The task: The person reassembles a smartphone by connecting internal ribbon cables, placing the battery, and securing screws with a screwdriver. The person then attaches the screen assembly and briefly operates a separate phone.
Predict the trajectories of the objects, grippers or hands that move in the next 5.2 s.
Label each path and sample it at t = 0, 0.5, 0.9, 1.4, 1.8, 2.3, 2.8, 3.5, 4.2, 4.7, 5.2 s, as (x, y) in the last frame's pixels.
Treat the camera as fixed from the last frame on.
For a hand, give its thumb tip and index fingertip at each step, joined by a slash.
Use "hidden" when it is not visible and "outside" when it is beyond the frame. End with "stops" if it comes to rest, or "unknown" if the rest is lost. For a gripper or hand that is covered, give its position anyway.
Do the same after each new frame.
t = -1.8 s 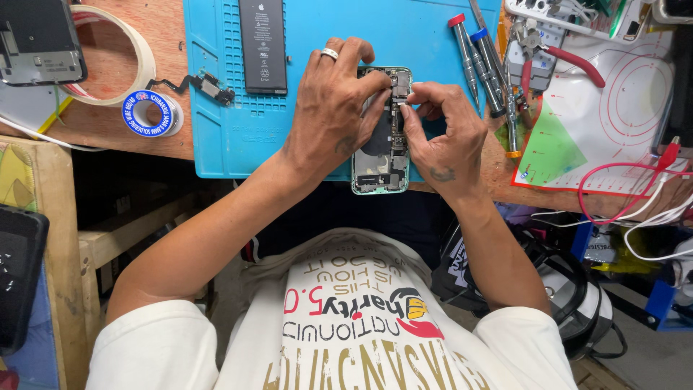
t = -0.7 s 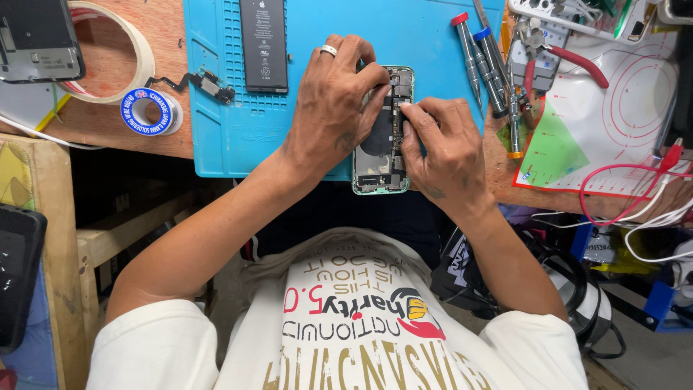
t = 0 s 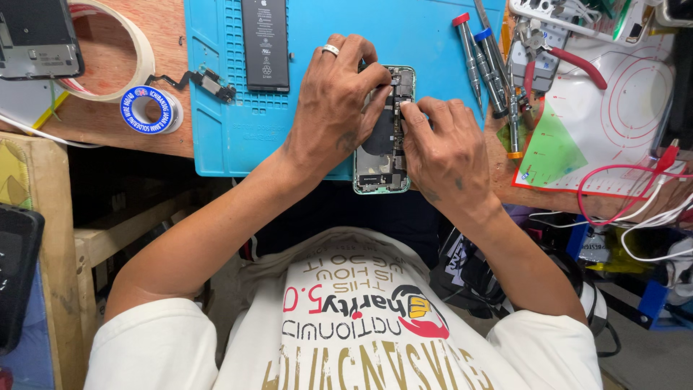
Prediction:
left hand: (388, 87)/(381, 84) (387, 90)/(380, 85) (387, 89)/(381, 84) (387, 90)/(380, 85) (385, 93)/(378, 88) (397, 112)/(383, 90) (396, 108)/(385, 94) (391, 105)/(386, 95) (387, 105)/(386, 95) (385, 100)/(384, 92) (382, 94)/(381, 89)
right hand: (407, 126)/(405, 101) (414, 130)/(405, 104) (413, 121)/(414, 100) (400, 129)/(401, 102) (402, 130)/(399, 105) (415, 123)/(419, 108) (408, 132)/(406, 115) (402, 138)/(395, 113) (399, 138)/(396, 112) (418, 123)/(418, 110) (405, 130)/(400, 117)

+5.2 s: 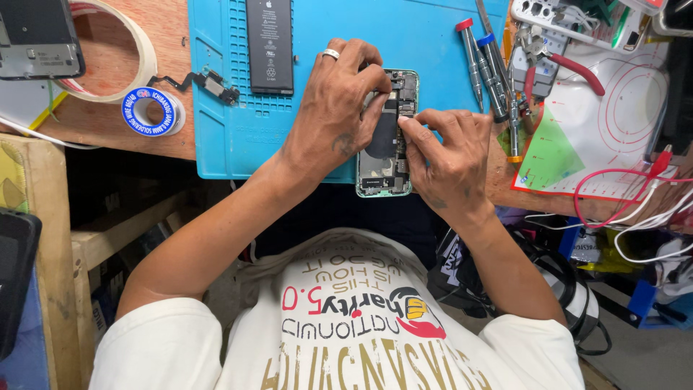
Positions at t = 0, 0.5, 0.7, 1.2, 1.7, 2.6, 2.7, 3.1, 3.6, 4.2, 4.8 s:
left hand: (383, 95)/(383, 90) (383, 95)/(383, 90) (383, 94)/(383, 89) (389, 101)/(382, 95) (391, 102)/(378, 97) (376, 71)/(372, 64) (376, 71)/(372, 64) (377, 69)/(372, 64) (374, 69)/(369, 63) (367, 65)/(370, 60) (353, 62)/(361, 51)
right hand: (406, 131)/(402, 119) (410, 136)/(403, 119) (414, 127)/(416, 110) (406, 110)/(423, 113) (403, 110)/(421, 116) (410, 89)/(417, 71) (410, 84)/(416, 69) (399, 90)/(401, 72) (401, 88)/(402, 69) (440, 99)/(442, 83) (440, 111)/(447, 99)

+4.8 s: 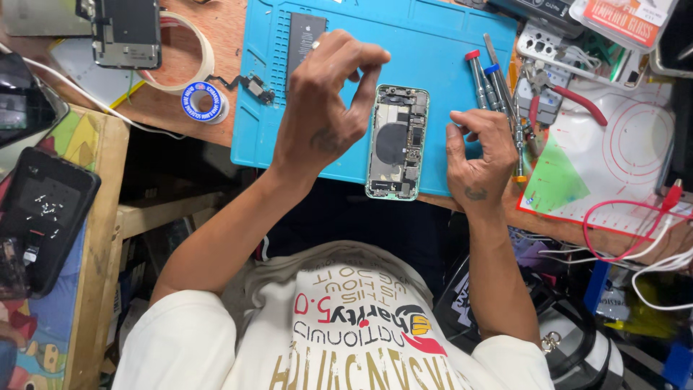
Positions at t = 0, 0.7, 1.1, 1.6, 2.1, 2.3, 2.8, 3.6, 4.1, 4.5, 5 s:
opened green smartphone body: (397, 143) (397, 143) (396, 145) (405, 130) (415, 121) stops
black phone battery: (304, 52) (304, 52) (304, 52) (304, 52) (304, 52) (315, 44) (317, 50) (414, 116) stops
left hand: (373, 74)/(379, 64) (256, 101)/(248, 85) (312, 162)/(306, 142) (350, 187)/(341, 174) (323, 57)/(294, 18) (327, 62)/(294, 4) (330, 52)/(291, 14) (408, 96)/(401, 89) (405, 99)/(400, 74) stops
right hand: (449, 126)/(455, 114) (368, 208)/(374, 182) (370, 204)/(388, 173) (377, 191)/(393, 183) (422, 171)/(438, 163) (427, 171)/(439, 166) (432, 169)/(442, 165) (433, 169)/(443, 167) (431, 168)/(440, 166) stops

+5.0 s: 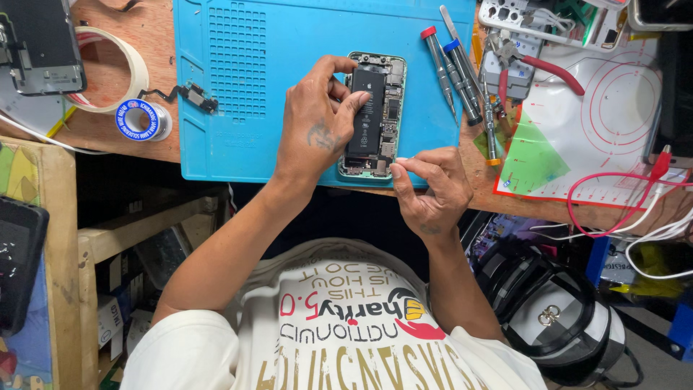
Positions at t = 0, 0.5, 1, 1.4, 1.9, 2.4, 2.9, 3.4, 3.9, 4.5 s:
left hand: (365, 95)/(356, 69) (365, 99)/(351, 70) (367, 125)/(367, 95) (364, 134)/(360, 107) (363, 136)/(357, 109) (363, 136)/(357, 111) (361, 137)/(357, 108) (361, 137)/(362, 113) (361, 126)/(358, 110) (349, 146)/(349, 128)
right hand: (392, 164)/(402, 161) (392, 163)/(402, 161) (390, 157)/(402, 140) (383, 155)/(392, 132) (382, 155)/(387, 131) (377, 157)/(385, 135) (379, 160)/(385, 135) (383, 158)/(382, 135) (398, 151)/(410, 127) (367, 166)/(377, 132)

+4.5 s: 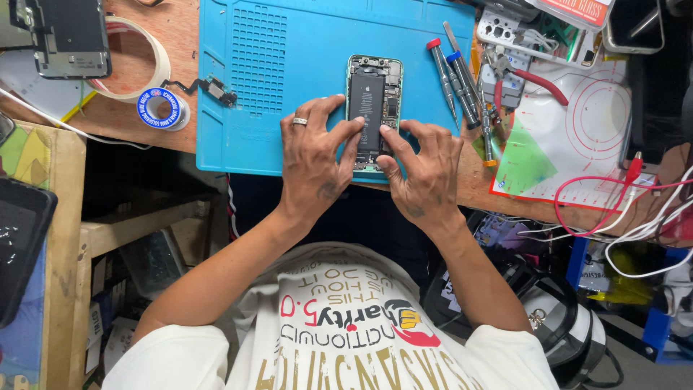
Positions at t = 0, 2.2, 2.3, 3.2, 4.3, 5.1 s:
small metal connector bracket: hidden hidden hidden (343, 60) (401, 119) (386, 128)
left hand: (357, 140)/(359, 123) outside outside (335, 58)/(337, 60) (359, 102)/(361, 96) (357, 122)/(359, 114)

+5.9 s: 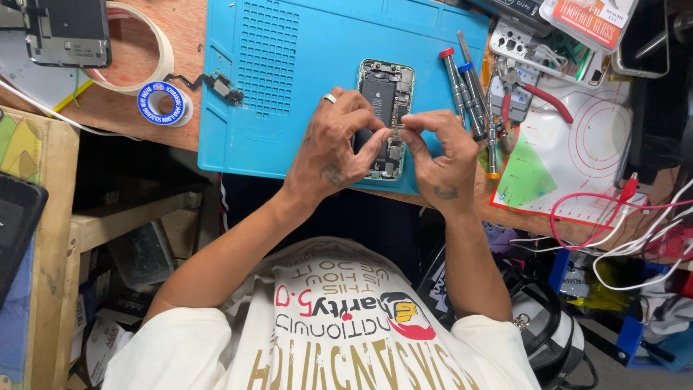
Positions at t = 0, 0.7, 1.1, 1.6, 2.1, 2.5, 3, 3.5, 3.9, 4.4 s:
left hand: (388, 137)/(376, 134) (380, 124)/(373, 126) (376, 122)/(375, 119) (377, 124)/(374, 121) (384, 142)/(385, 130) (385, 143)/(391, 130) (385, 141)/(390, 127) (372, 121)/(379, 107) (364, 108)/(374, 93) (364, 107)/(373, 94)
right hand: (398, 135)/(406, 125) (401, 137)/(407, 131) (408, 141)/(413, 135) (404, 143)/(408, 134) (412, 142)/(418, 130) (409, 144)/(409, 130) (415, 141)/(415, 127) (483, 110)/(486, 95) (445, 97)/(459, 86) (470, 84)/(479, 72)

